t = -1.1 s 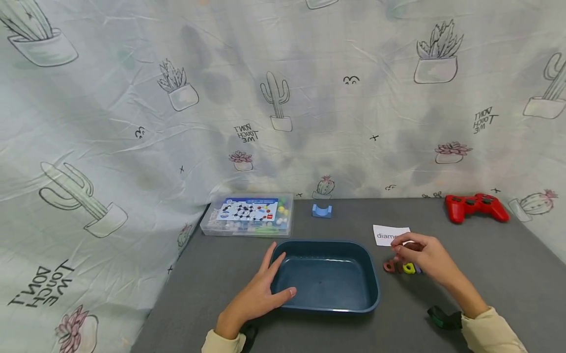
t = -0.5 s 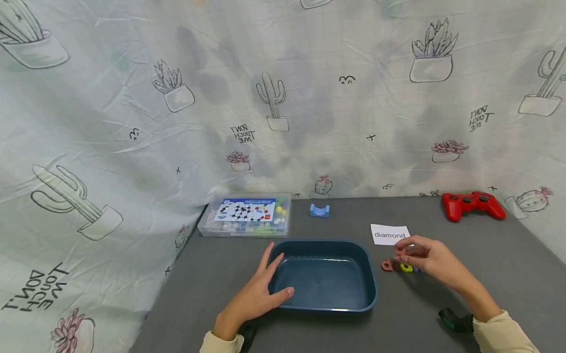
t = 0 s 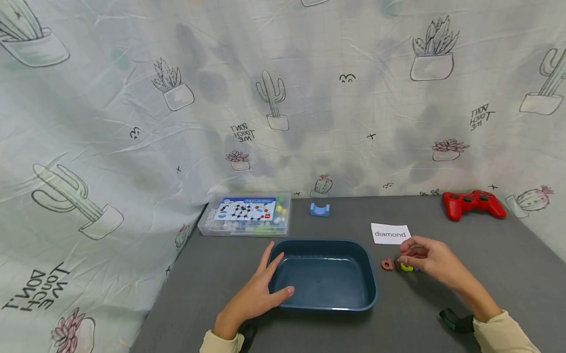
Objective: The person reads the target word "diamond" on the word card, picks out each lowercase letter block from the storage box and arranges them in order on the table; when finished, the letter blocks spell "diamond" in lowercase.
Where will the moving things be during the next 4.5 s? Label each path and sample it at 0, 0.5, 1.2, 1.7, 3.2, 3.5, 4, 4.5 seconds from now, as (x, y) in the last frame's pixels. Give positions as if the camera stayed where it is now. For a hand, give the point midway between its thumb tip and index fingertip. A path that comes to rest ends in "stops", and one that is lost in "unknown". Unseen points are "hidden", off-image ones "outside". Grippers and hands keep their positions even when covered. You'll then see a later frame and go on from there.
red lowercase letter d block: (406, 249) hidden hidden hidden (468, 257) (473, 264) (469, 264) (462, 263)
right hand: (399, 258) (401, 262) (412, 256) (422, 257) (470, 261) (476, 268) (468, 267) (463, 264)

